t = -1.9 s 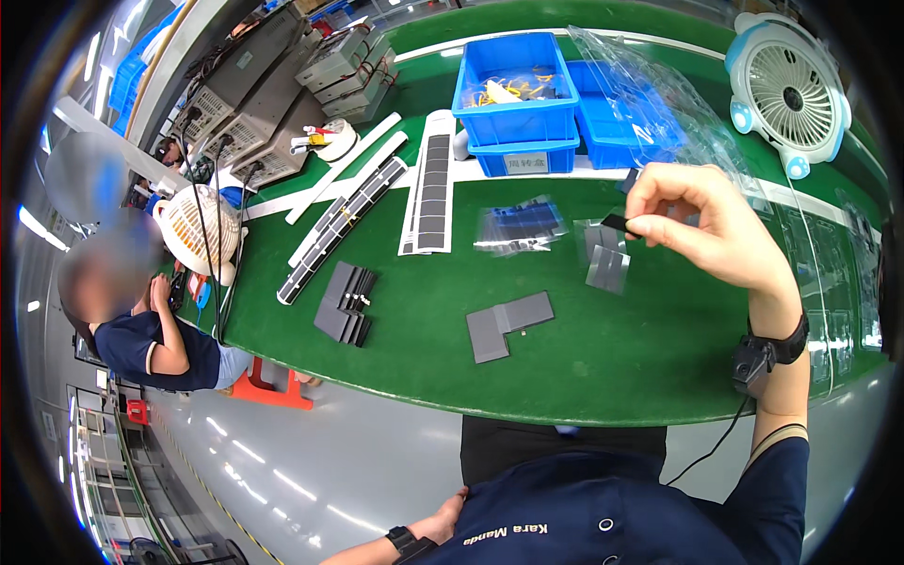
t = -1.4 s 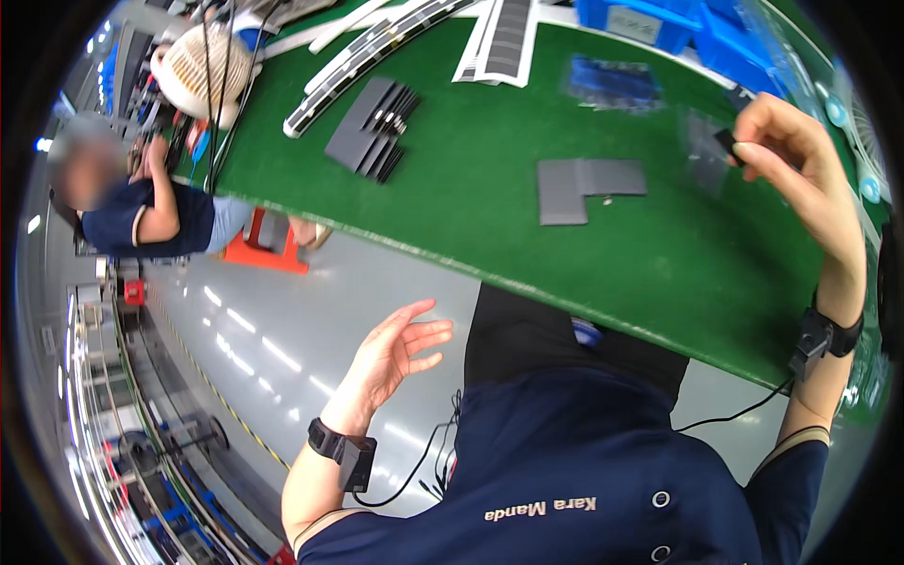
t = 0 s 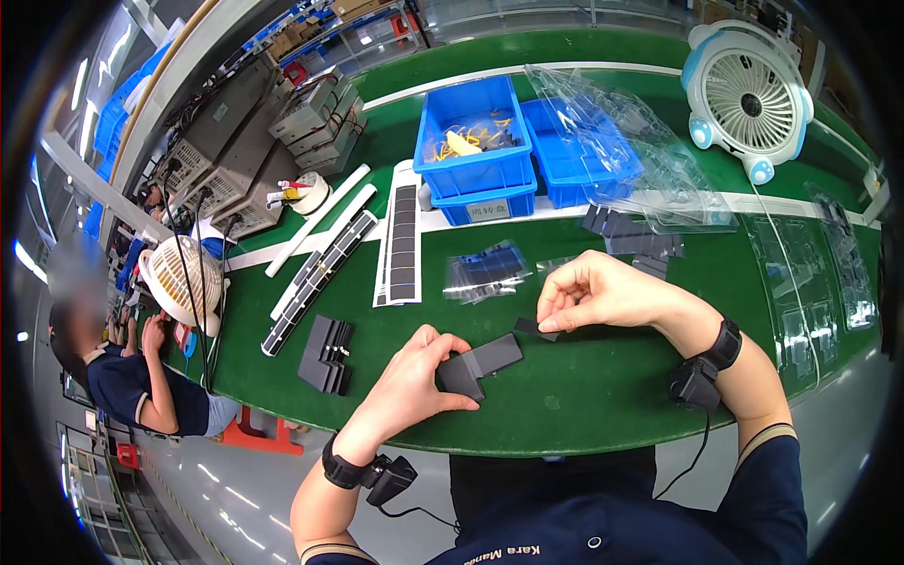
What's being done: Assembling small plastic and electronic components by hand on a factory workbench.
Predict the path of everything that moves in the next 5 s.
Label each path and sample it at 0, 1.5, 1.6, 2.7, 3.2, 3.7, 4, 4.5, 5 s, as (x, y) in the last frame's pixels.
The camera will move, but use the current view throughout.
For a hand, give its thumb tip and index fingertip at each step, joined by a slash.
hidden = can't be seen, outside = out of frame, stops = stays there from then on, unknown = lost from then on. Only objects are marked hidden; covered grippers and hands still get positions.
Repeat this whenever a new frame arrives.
dark gray L-shaped plastic plate: (473, 366) (537, 378) (543, 371) (554, 281) (560, 275) stops
small black adhesive strip: (533, 329) (490, 324) (503, 325) (518, 271) (533, 296) stops
left hand: (472, 401)/(465, 350) (473, 351)/(485, 342) (487, 355)/(498, 344) (510, 279)/(515, 267) (527, 306)/(522, 274) stops
right hand: (546, 330)/(544, 323) (560, 374)/(554, 347) (563, 368)/(557, 342) (552, 300)/(541, 285) (557, 283)/(544, 267) (554, 284)/(540, 267) (554, 285)/(539, 269) (554, 283)/(541, 270) (546, 309)/(545, 271)

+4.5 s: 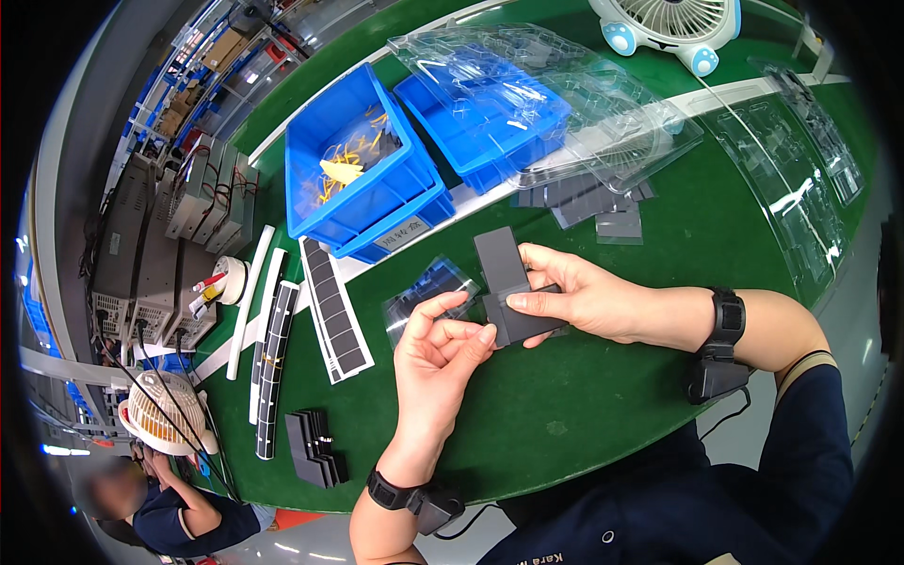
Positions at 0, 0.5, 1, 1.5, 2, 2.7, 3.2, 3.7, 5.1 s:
dark gray L-shaped plastic plate: (510, 288) (514, 288) (512, 294) (510, 305) (514, 297) (506, 310) (517, 290) (501, 290) (483, 310)
small black adhesive strip: (493, 314) (496, 313) (496, 318) (491, 338) hidden hidden hidden hidden hidden
left hand: (490, 332)/(463, 294) (490, 334)/(466, 296) (493, 331)/(484, 310) (459, 320)/(460, 317) (495, 345)/(495, 338) (484, 333)/(484, 335) (494, 335)/(507, 337) (481, 333)/(482, 330) (438, 321)/(473, 341)
right hand: (508, 297)/(488, 280) (510, 331)/(493, 279) (511, 345)/(491, 287) (513, 358)/(489, 300) (514, 353)/(492, 299) (514, 364)/(488, 307) (506, 306)/(493, 290) (514, 336)/(502, 287) (496, 352)/(482, 312)

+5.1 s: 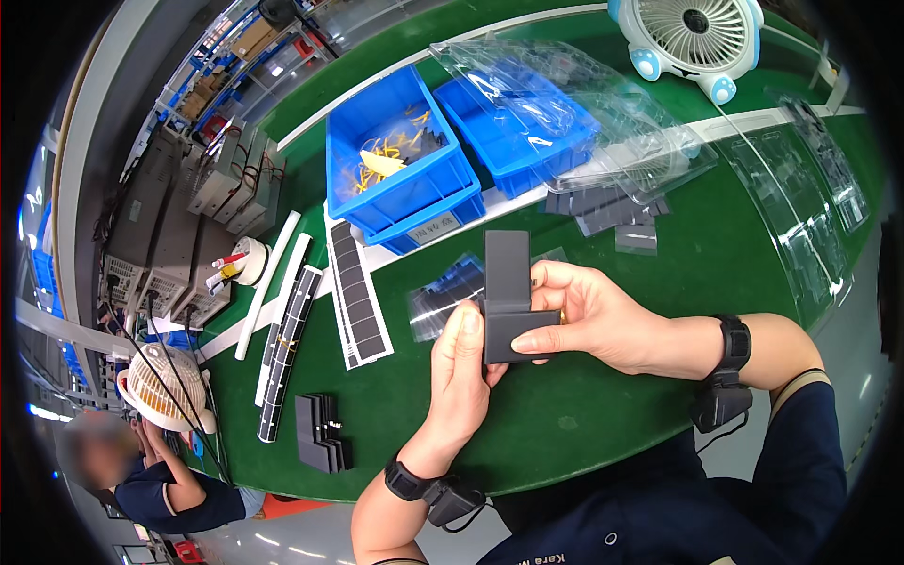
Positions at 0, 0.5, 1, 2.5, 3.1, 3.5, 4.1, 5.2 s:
dark gray L-shaped plastic plate: (510, 302) (510, 300) (508, 302) (577, 374) (574, 392) (579, 390) (571, 386) (555, 297)
left hand: (467, 309)/(498, 332) (469, 306)/(497, 327) (465, 306)/(491, 333) (519, 373)/(529, 379) (529, 424)/(565, 425) (488, 375)/(510, 382) (517, 403)/(539, 409) (540, 358)/(540, 360)
right hand: (521, 341)/(509, 304) (519, 336)/(507, 302) (519, 345)/(505, 305) (557, 346)/(565, 346) (563, 356)/(593, 369) (571, 355)/(605, 370) (561, 354)/(592, 366) (536, 314)/(531, 265)

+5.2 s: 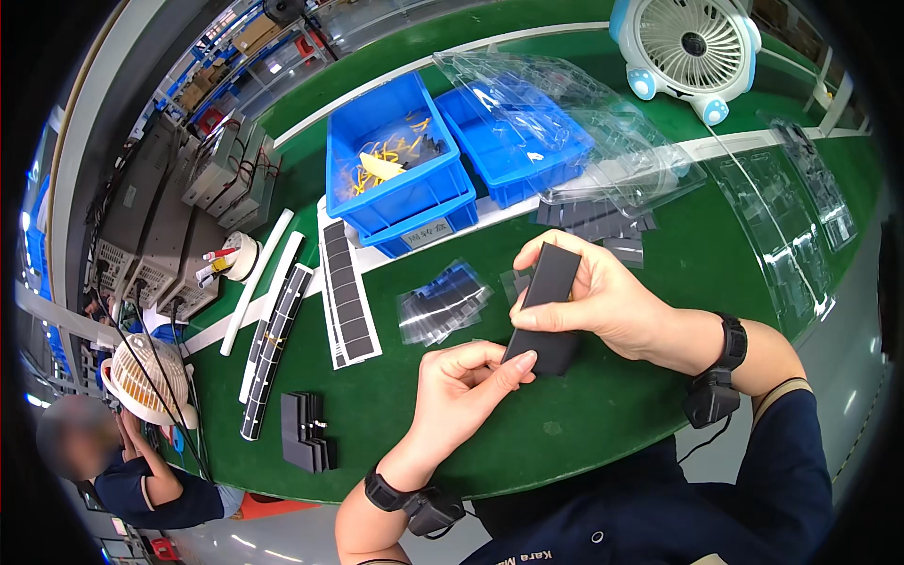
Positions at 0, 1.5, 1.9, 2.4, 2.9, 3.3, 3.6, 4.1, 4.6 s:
dark gray L-shaped plastic plate: (545, 304) (508, 310) (516, 291) (512, 320) (535, 337) (635, 308) (768, 195) (741, 165) (750, 207)
dark gray L-shaped plastic plate: (294, 434) (294, 434) (294, 434) (294, 434) (294, 434) (294, 434) (294, 434) (286, 431) (504, 396)
left hand: (528, 363)/(528, 365) (481, 323)/(493, 332) (494, 329)/(500, 336) (445, 299)/(479, 301) (508, 311)/(506, 302) (328, 401)/(303, 370) (319, 462)/(283, 439) (296, 457)/(254, 433) (504, 434)/(464, 394)
right hand: (527, 319)/(523, 272) (515, 339)/(505, 314) (519, 321)/(510, 296) (525, 346)/(500, 316) (529, 312)/(523, 318) (633, 276)/(640, 277) (763, 173)/(759, 161) (758, 152)/(757, 139) (756, 181)/(746, 168)

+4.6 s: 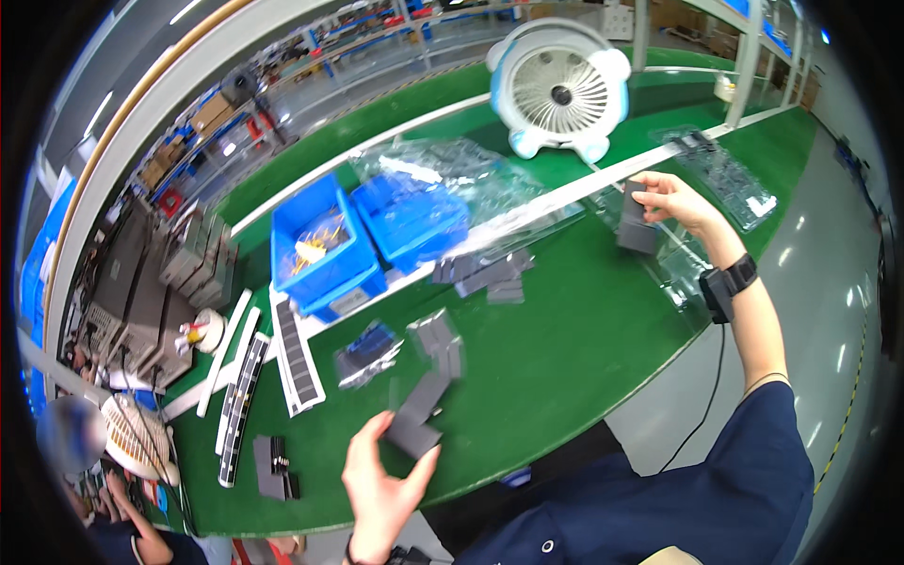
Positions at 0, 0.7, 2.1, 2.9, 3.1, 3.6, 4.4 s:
dark gray L-shaped plastic plate: (636, 222) (582, 292) stops
dark gray L-shaped plastic plate: (417, 417) (484, 415) (488, 390) stops
small black adhesive strip: hidden hidden hidden (399, 324) (401, 329) (389, 323) (369, 315)
left hand: (427, 450)/(386, 418) (510, 446)/(460, 410) (410, 338)/(414, 341) (408, 337)/(401, 338) (416, 340)/(410, 334) (398, 333)/(397, 330) (371, 319)/(374, 317)
right hand: (635, 197)/(627, 189) (546, 379)/(540, 357) (423, 328)/(421, 314) (428, 317)/(428, 297) (427, 321)/(425, 299) (430, 313)/(434, 294) (413, 327)/(419, 324)

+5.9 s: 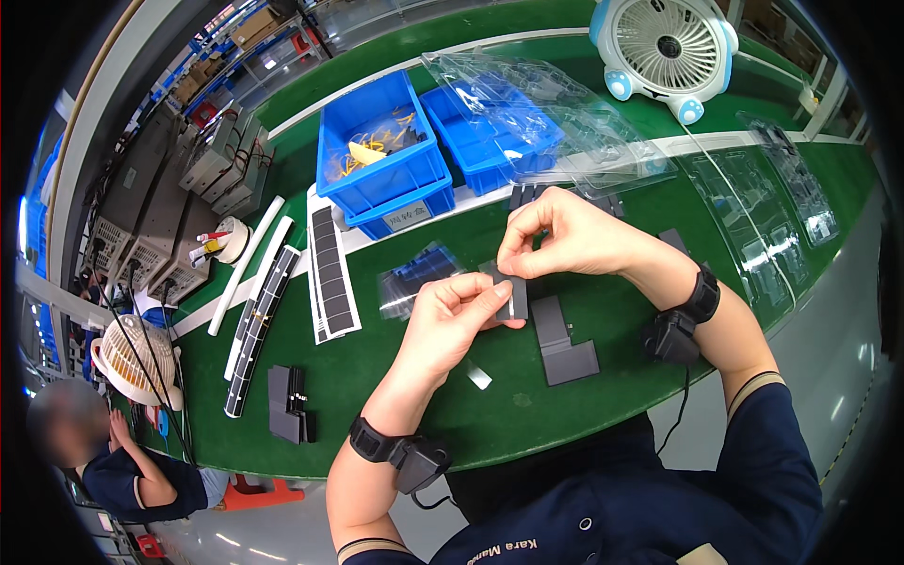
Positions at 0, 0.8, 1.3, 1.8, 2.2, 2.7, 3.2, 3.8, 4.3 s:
dark gray L-shaped plastic plate: (559, 346) (557, 346) (547, 284) (538, 279) stops
small black adhesive strip: (513, 298) (478, 258) (467, 250) (507, 295) stops
left hand: (507, 286)/(516, 297) (478, 269)/(478, 265) (468, 265)/(461, 243) (516, 317)/(500, 279) (513, 318)/(497, 281) (515, 318)/(498, 280) (514, 317)/(497, 281) (521, 315)/(504, 282) (513, 308)/(507, 288)
right hand: (512, 270)/(507, 270) (569, 358)/(550, 291) (533, 254)/(513, 256) (531, 242)/(511, 246) (528, 245)/(509, 250) (529, 241)/(510, 245) (529, 241)/(510, 247) (529, 244)/(511, 248) (521, 308)/(510, 249)

